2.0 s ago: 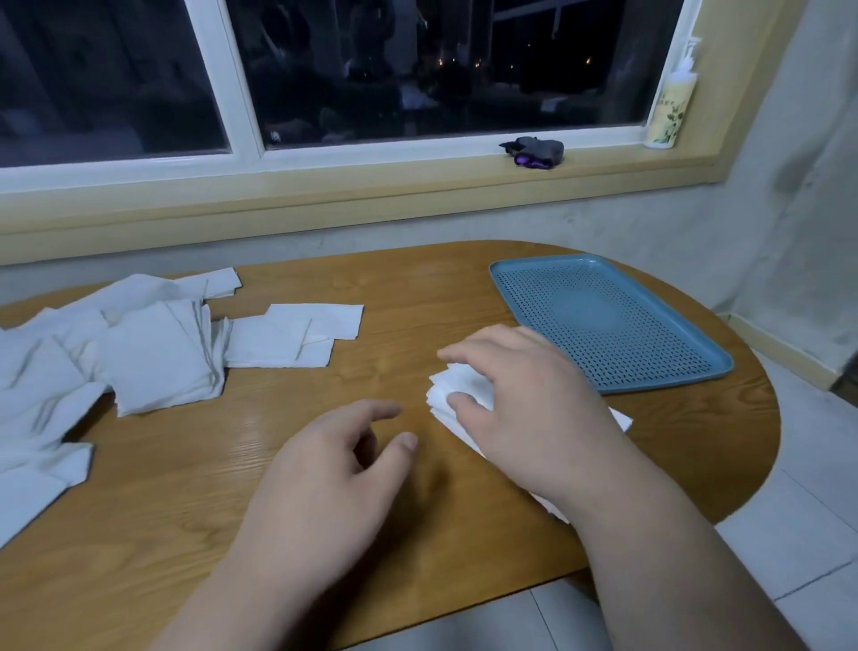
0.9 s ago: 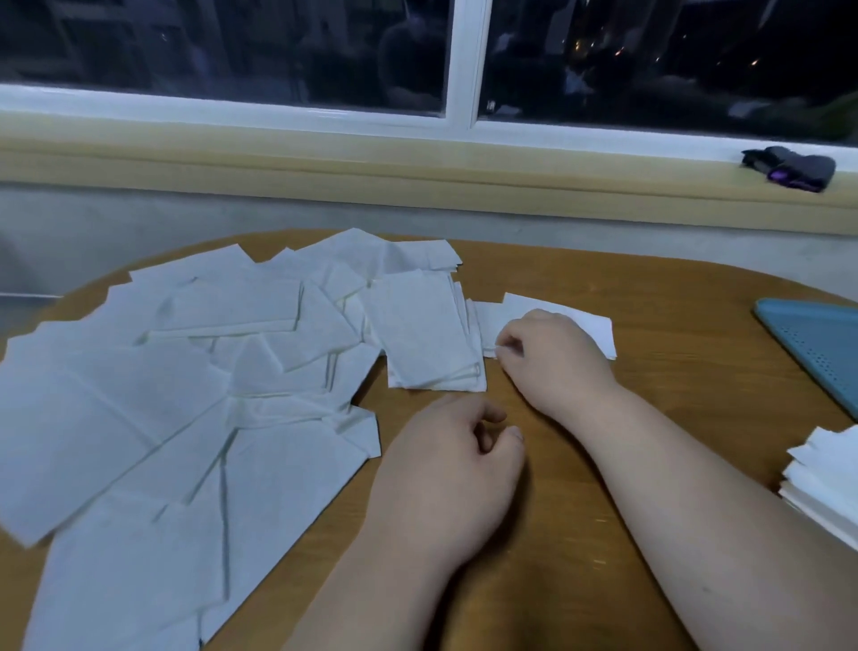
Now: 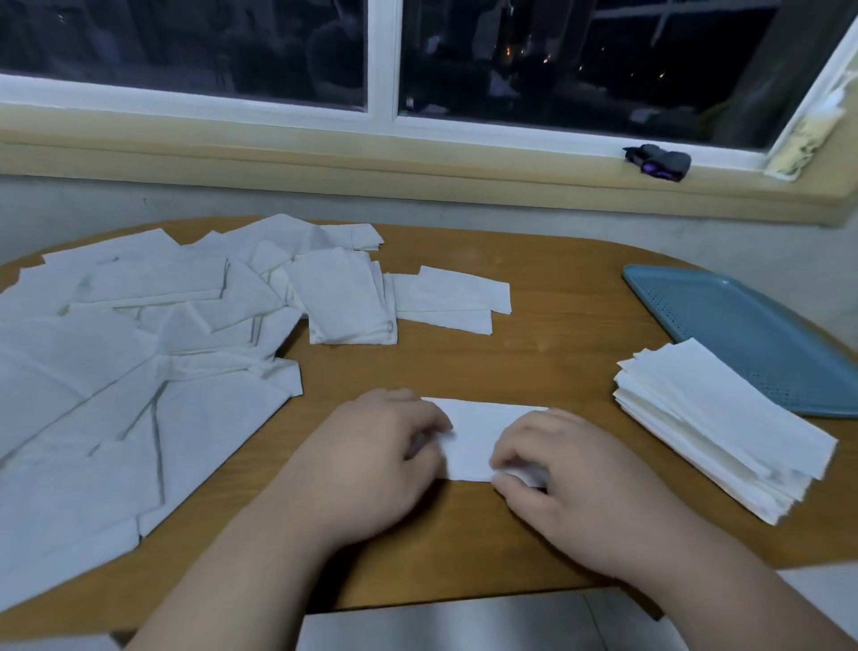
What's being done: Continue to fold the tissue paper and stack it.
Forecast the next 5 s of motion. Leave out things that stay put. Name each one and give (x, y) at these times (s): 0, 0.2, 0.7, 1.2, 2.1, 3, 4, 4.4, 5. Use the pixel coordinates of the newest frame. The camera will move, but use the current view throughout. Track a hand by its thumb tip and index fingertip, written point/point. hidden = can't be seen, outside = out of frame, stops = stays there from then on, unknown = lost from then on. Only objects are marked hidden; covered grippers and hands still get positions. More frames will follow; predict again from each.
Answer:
white folded tissue: (466, 290) (466, 290) (446, 286) (449, 285) (485, 417) (496, 456) (509, 442) (499, 457) (490, 462)
left hand: (439, 431)/(460, 418) (440, 419)/(448, 413) (417, 349)/(420, 347) (426, 350)/(428, 346) (426, 382)/(434, 393) (462, 441)/(456, 406) (446, 399)/(461, 376) (445, 405)/(465, 371) (441, 440)/(442, 416)
right hand: (494, 470)/(492, 470) (495, 412)/(492, 417) (458, 299)/(454, 288) (469, 295)/(457, 295) (530, 439)/(521, 447) (546, 415)/(528, 385) (549, 415)/(556, 414) (546, 435)/(550, 440) (541, 422)/(519, 422)

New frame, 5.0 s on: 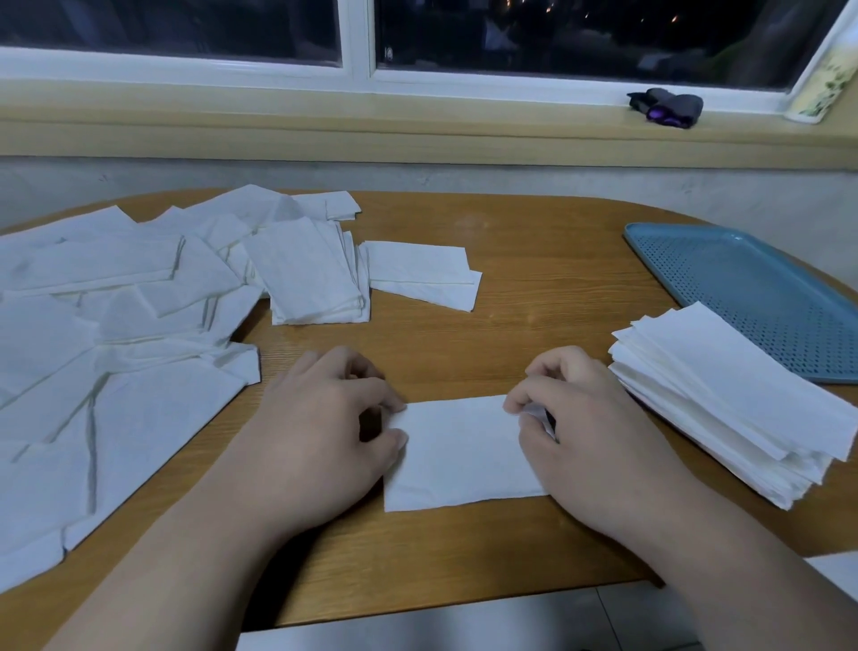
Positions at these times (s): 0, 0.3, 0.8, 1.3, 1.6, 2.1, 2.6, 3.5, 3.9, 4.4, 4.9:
white folded tissue: (418, 263) (418, 263) (412, 266) (424, 267) (459, 297) (473, 379) (440, 374) (476, 436) (468, 456) (465, 470) (465, 470)
white folded tissue: hidden hidden hidden (422, 285) (439, 293) (491, 416) (430, 352) (430, 352) (430, 352) (414, 361) (414, 308)
left hand: (409, 428)/(412, 401) (399, 383)/(399, 368) (383, 353)/(383, 342) (383, 351)/(383, 335) (408, 350)/(364, 234) (432, 357)/(448, 386) (357, 395)/(423, 358) (421, 417)/(384, 464) (433, 446)/(372, 459) (383, 383)/(357, 399) (384, 354)/(362, 289)
right hand: (523, 404)/(499, 403) (479, 325)/(467, 328) (446, 273)/(430, 273) (457, 235)/(450, 252) (506, 285)/(505, 300) (518, 362)/(520, 377) (493, 361)/(482, 378) (508, 385)/(503, 346) (498, 402)/(490, 349) (452, 326)/(436, 308) (460, 312)/(466, 320)

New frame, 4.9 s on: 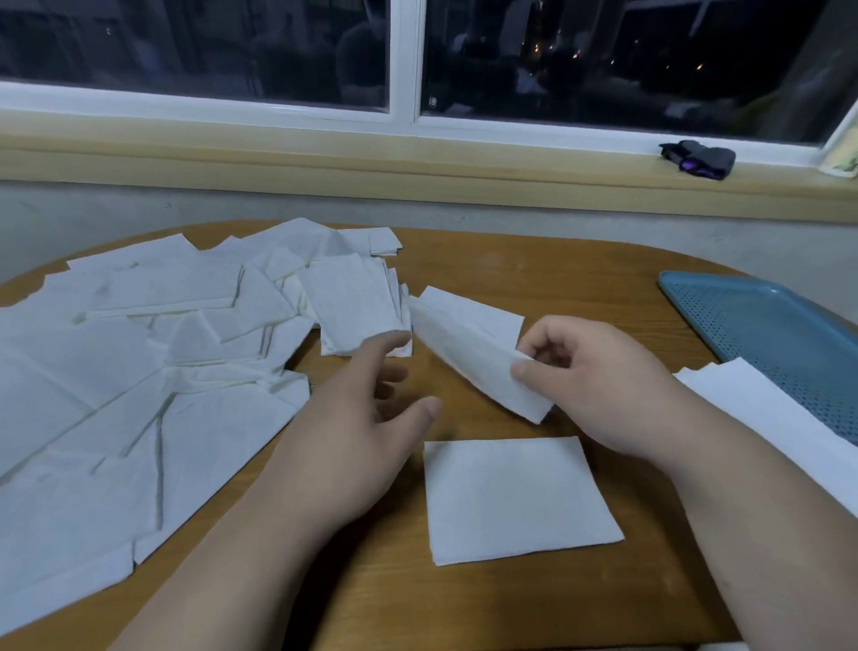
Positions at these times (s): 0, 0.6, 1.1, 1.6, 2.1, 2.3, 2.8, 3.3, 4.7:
white folded tissue: (480, 358) (556, 478) (520, 500) (514, 498) (522, 505) (522, 505) (522, 505) (522, 505) hidden
white folded tissue: (480, 315) (480, 315) (480, 315) (480, 315) (462, 318) (465, 318) (536, 363) (533, 460) (497, 486)
left hand: (439, 395)/(420, 332) (488, 444)/(506, 376) (471, 479)/(481, 468) (468, 468)/(459, 457) (432, 400)/(426, 405) (430, 393)/(426, 395) (450, 376)/(440, 330) (523, 476)/(512, 360) (470, 492)/(471, 464)
right hand: (509, 357)/(515, 366) (577, 433)/(576, 415) (557, 461)/(557, 457) (554, 438)/(544, 432) (503, 324)/(504, 331) (516, 332)/(505, 333) (590, 369)/(593, 382) (603, 444)/(613, 452) (562, 443)/(543, 395)

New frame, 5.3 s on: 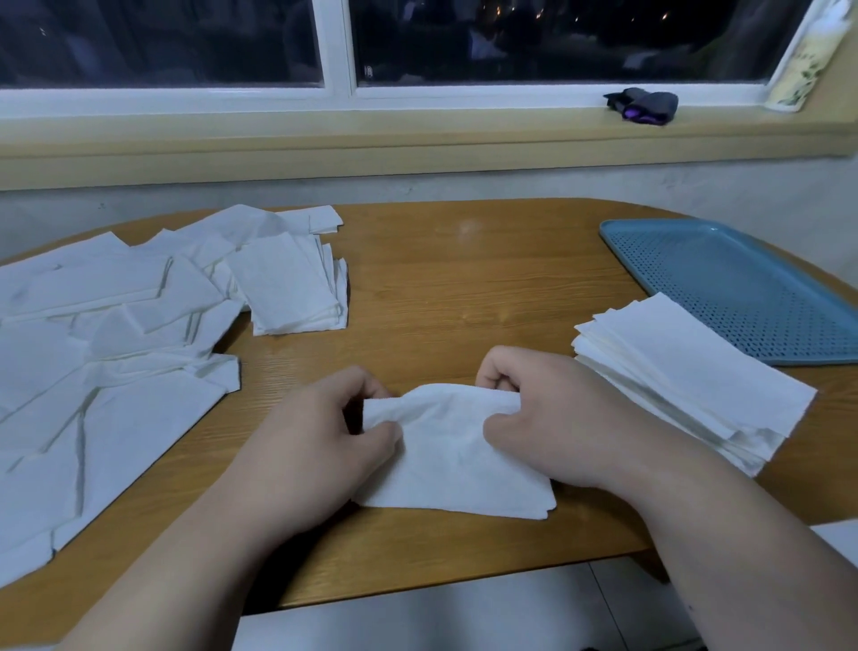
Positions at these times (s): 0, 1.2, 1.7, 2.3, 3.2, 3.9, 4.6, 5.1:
white folded tissue: (453, 451) (633, 354) (672, 341) stops
white folded tissue: (283, 282) (283, 282) (283, 282) (283, 282) (261, 284) (386, 383) (409, 456) (400, 481)
left hand: (399, 418)/(391, 414) (653, 297)/(626, 267) (467, 362)/(462, 345) (273, 340)/(272, 321) (225, 333)/(223, 312) (324, 415)/(336, 411) (340, 411)/(347, 403) (302, 394)/(300, 379)
right hand: (494, 414)/(487, 408) (760, 329)/(761, 306) (546, 340)/(533, 324) (306, 331)/(308, 319) (299, 316)/(296, 324) (437, 409)/(431, 404) (453, 384)/(439, 361) (373, 375)/(373, 369)

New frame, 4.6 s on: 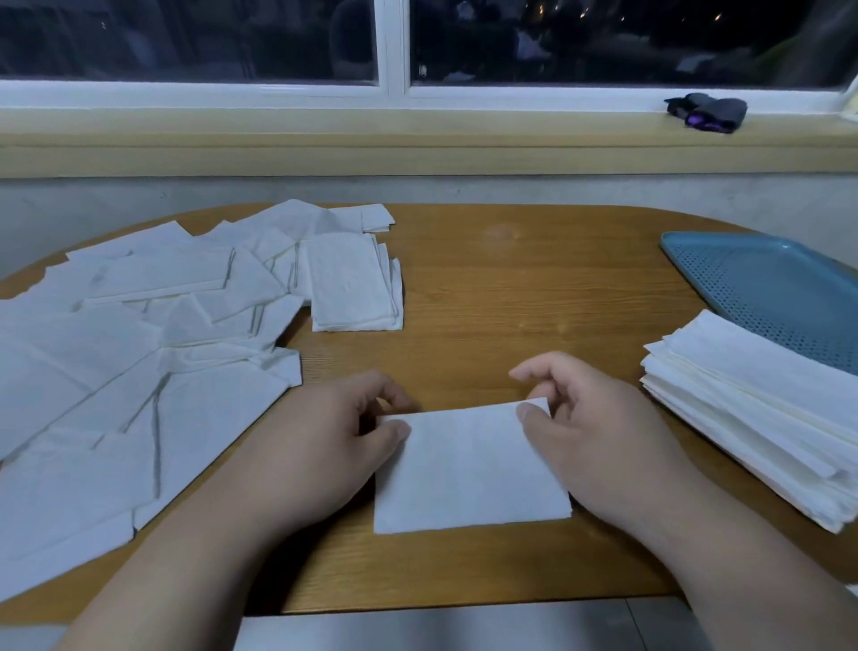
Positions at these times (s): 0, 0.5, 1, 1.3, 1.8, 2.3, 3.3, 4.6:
white folded tissue: (469, 466) (456, 490) (456, 490) (456, 490) (456, 490) (456, 490) hidden hidden
white folded tissue: (349, 279) (349, 279) (321, 270) (310, 261) (347, 350) (452, 446) (419, 487) (419, 487)
white folded tissue: hidden hidden hidden hidden (345, 279) (345, 279) (345, 279) (451, 400)
left hand: (407, 416)/(414, 408) (370, 396)/(367, 380) (318, 346)/(314, 343) (302, 340)/(302, 338) (329, 336)/(292, 252) (422, 416)/(417, 402) (369, 405)/(364, 372) (373, 365)/(361, 296)
right hand: (521, 396)/(507, 371) (439, 382)/(436, 375) (320, 305)/(346, 293) (321, 304)/(324, 306) (408, 316)/(399, 324) (525, 377)/(514, 361) (437, 380)/(434, 378) (477, 341)/(464, 354)

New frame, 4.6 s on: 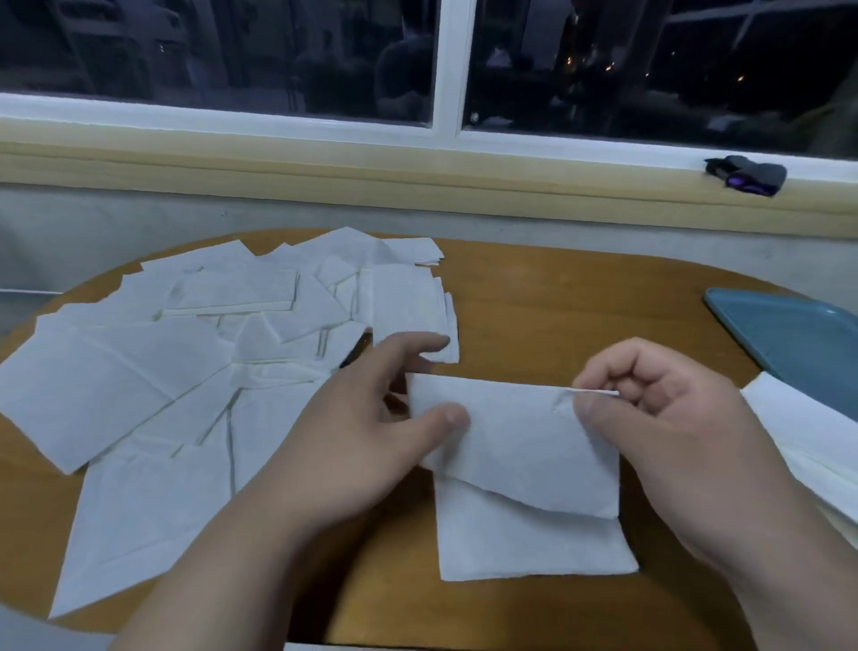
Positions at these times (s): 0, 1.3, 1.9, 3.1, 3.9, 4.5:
white folded tissue: (523, 443) (513, 525) (513, 525) hidden hidden hidden
white folded tissue: (408, 303) (408, 303) (384, 288) (547, 505) (519, 522) (519, 522)
left hand: (466, 405)/(458, 338) (431, 422)/(420, 401) (352, 376)/(354, 361) (490, 445)/(488, 436) (461, 438)/(452, 419) (385, 373)/(377, 367)
right hand: (574, 393)/(566, 405) (487, 401)/(488, 398) (382, 329)/(391, 329) (609, 441)/(602, 450) (564, 442)/(556, 437) (409, 306)/(430, 315)

